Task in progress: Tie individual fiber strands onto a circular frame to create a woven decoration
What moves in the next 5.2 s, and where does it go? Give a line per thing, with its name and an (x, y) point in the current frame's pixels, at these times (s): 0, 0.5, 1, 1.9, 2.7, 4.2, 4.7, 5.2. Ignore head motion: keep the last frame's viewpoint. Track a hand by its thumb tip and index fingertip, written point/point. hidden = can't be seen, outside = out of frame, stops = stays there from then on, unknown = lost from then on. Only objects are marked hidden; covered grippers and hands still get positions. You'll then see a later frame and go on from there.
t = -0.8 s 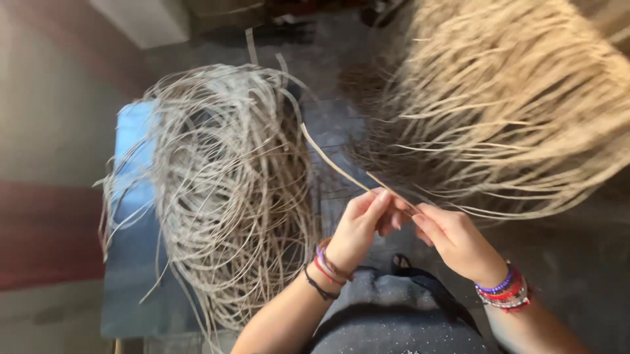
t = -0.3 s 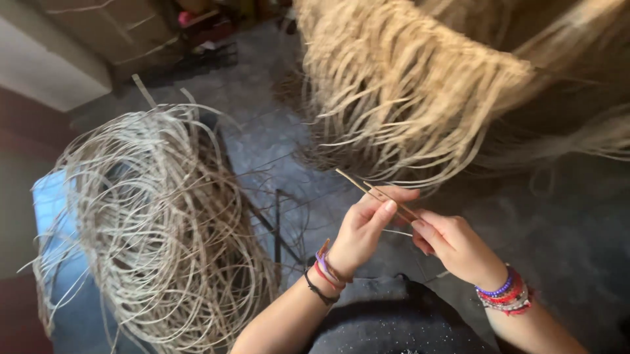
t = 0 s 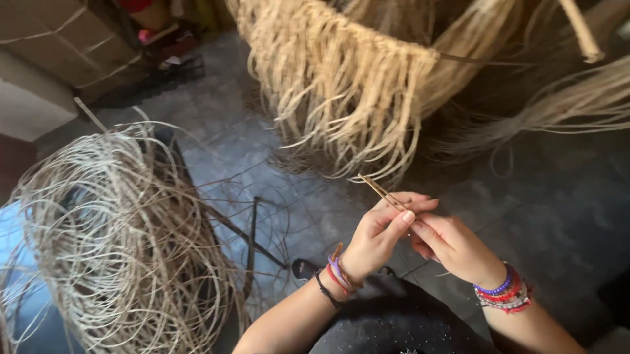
single tan fiber strand: (394, 202) (486, 222) (539, 241) (548, 243) (554, 238) (457, 145) (492, 105) (489, 120)
left hand: (417, 218)/(434, 206) (517, 238)/(533, 246) (520, 212)/(536, 215) (503, 249)/(505, 221) (494, 241)/(475, 243) (416, 139)/(416, 147) (454, 118)/(460, 101) (473, 99)/(467, 65)
right hand: (413, 220)/(414, 246) (506, 245)/(482, 243) (566, 267)/(553, 266) (609, 267)/(596, 268) (591, 249)/(580, 253) (503, 161)/(498, 164) (542, 96)/(530, 95) (500, 66)/(496, 58)

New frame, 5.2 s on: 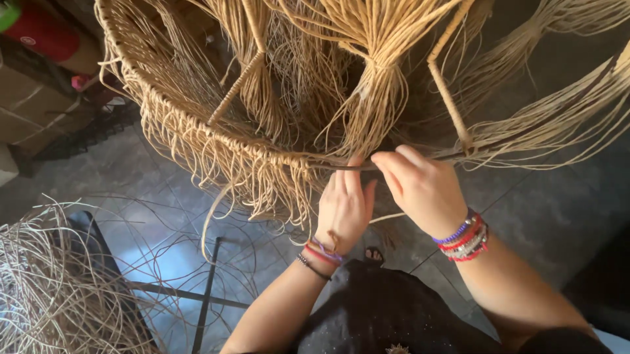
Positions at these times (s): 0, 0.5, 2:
single tan fiber strand: (382, 217) (384, 177) (380, 189)
left hand: (372, 184)/(357, 155) (398, 217)/(395, 218) (382, 223)/(376, 223)
right hand: (382, 165)/(376, 157) (401, 230)/(393, 206) (393, 208)/(388, 204)

